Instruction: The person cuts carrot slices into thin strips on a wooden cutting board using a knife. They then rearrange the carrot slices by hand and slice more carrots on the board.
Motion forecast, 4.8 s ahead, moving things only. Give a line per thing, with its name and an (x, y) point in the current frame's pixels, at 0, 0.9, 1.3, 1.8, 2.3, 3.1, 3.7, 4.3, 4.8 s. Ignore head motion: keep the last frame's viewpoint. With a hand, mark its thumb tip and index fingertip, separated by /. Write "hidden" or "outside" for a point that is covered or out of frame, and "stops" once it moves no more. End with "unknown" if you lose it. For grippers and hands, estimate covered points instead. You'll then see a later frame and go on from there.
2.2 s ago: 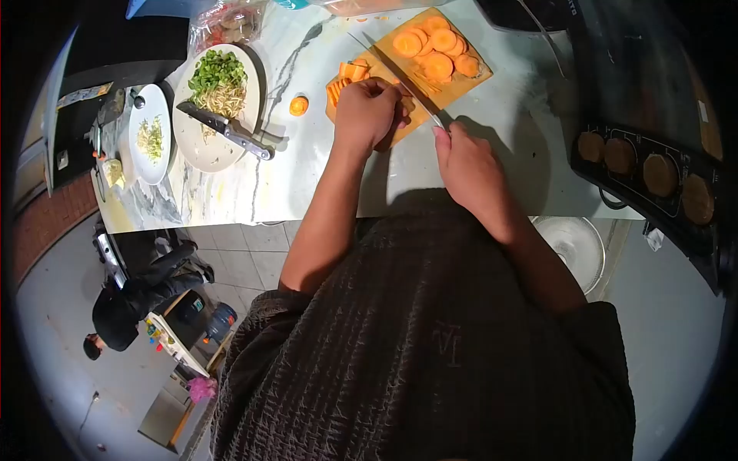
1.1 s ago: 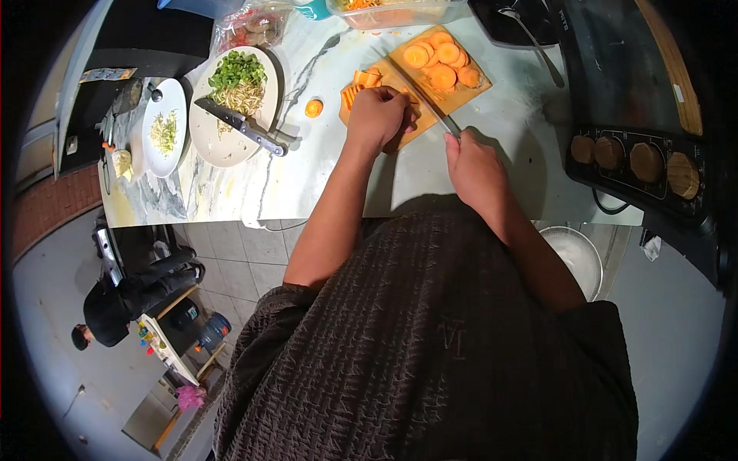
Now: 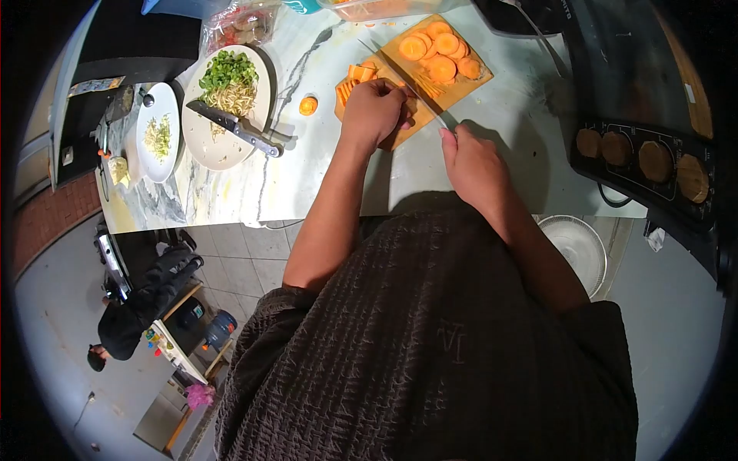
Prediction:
long kitchen knife: (420, 100) (422, 97) (431, 100) (433, 101) (425, 103) (422, 106) (431, 104) (436, 104) (429, 102)

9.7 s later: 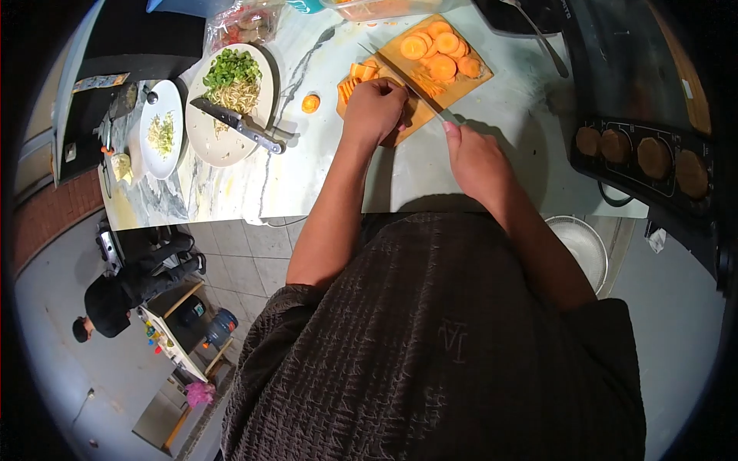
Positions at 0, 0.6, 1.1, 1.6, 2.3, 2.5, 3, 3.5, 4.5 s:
long kitchen knife: (422, 101) (432, 98) (422, 100) (420, 99) (428, 97) (430, 94) (435, 102) (434, 99) (438, 94)
left hand: (403, 94)/(405, 106) (404, 91)/(403, 106) (404, 93)/(404, 104) (401, 95)/(405, 106) (407, 91)/(405, 105) (407, 92)/(403, 106) (424, 91)/(378, 77) (409, 69)/(374, 66) (353, 69)/(341, 63)
right hand: (450, 126)/(458, 143) (458, 128)/(465, 144) (453, 129)/(461, 144) (450, 131)/(460, 146) (459, 132)/(469, 146) (465, 131)/(476, 143) (463, 129)/(480, 134) (466, 135)/(484, 141) (470, 137)/(474, 157)

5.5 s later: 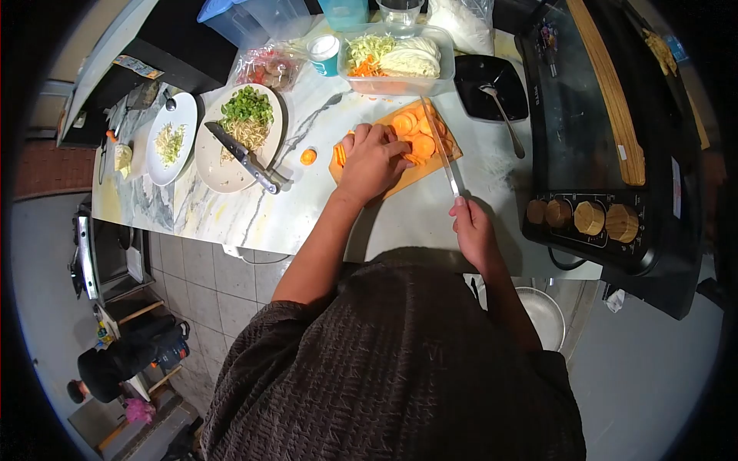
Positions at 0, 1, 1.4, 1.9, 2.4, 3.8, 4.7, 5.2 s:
long kitchen knife: (445, 159) (448, 163) (454, 163) (461, 162) (460, 159) (453, 146) stops
bunch of thin carrot strips: (413, 158) (393, 139) (392, 140) (392, 141) (392, 141) (386, 143) (388, 141) (377, 101)
left hand: (409, 168)/(408, 154) (386, 144)/(381, 137) (404, 149)/(407, 139) (382, 152)/(377, 128) (378, 147)/(375, 132) (381, 147)/(379, 139) (380, 147)/(376, 139) (356, 108)/(352, 104)
right hand: (459, 201)/(453, 216) (460, 201)/(453, 216) (465, 201)/(457, 217) (470, 208)/(472, 213) (469, 200)/(479, 198) (394, 151)/(397, 140) (399, 146)/(404, 141) (403, 104)/(407, 103)

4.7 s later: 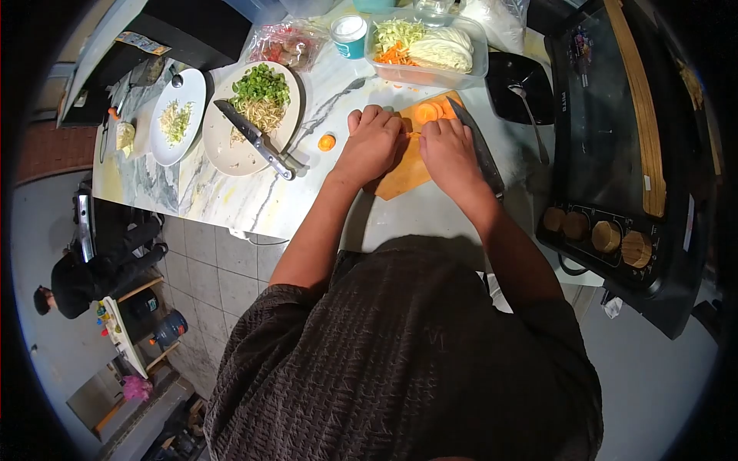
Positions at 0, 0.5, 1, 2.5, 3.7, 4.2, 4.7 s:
bunch of thin carrot strips: (413, 134) (405, 91) (395, 48) (394, 56) stops
bunch of thin carrot strips: hidden (421, 138) (421, 138) (407, 131) (422, 134) (422, 134) (415, 140)
left hand: (404, 139)/(400, 131) (384, 97)/(379, 92) (385, 46)/(382, 43) (399, 132)/(393, 123) (408, 129)/(408, 124) (417, 131)/(411, 121) (401, 136)/(396, 127)
right hand: (423, 140)/(429, 135) (434, 99)/(438, 98) (411, 41)/(414, 41) (422, 130)/(427, 125) (434, 154)/(439, 147) (430, 149)/(436, 145) (425, 147)/(432, 136)

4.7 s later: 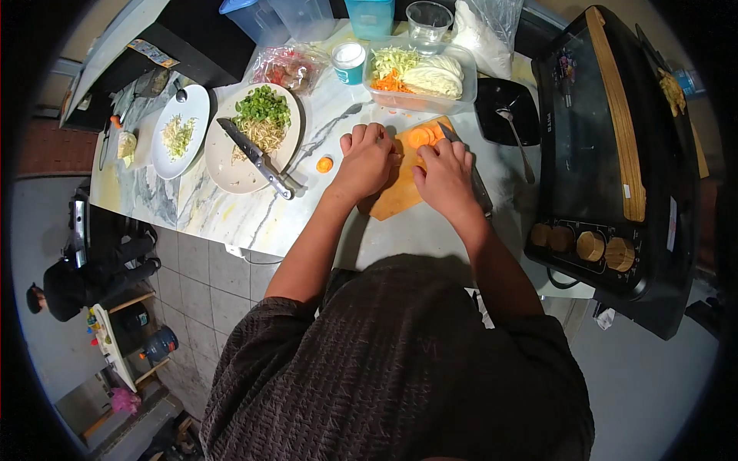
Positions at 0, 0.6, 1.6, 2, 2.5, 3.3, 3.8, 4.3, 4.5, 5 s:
bunch of thin carrot strips: (408, 163) hidden hidden (391, 102) (396, 70) hidden hidden hidden hidden hidden
left hand: (395, 160)/(390, 151) (390, 167)/(389, 159) (394, 165)/(391, 158) (377, 111)/(373, 106) (380, 73)/(382, 72) (395, 140)/(391, 138) (387, 153)/(382, 148) (375, 148)/(371, 146) (373, 150)/(368, 145) (386, 149)/(383, 147)
right hand: (417, 170)/(424, 159) (421, 172)/(423, 164) (417, 173)/(424, 164) (416, 101)/(424, 96) (413, 74)/(414, 73) (431, 177)/(431, 171) (430, 173)/(431, 168) (406, 65)/(410, 60) (402, 69)/(404, 64) (445, 93)/(447, 87)

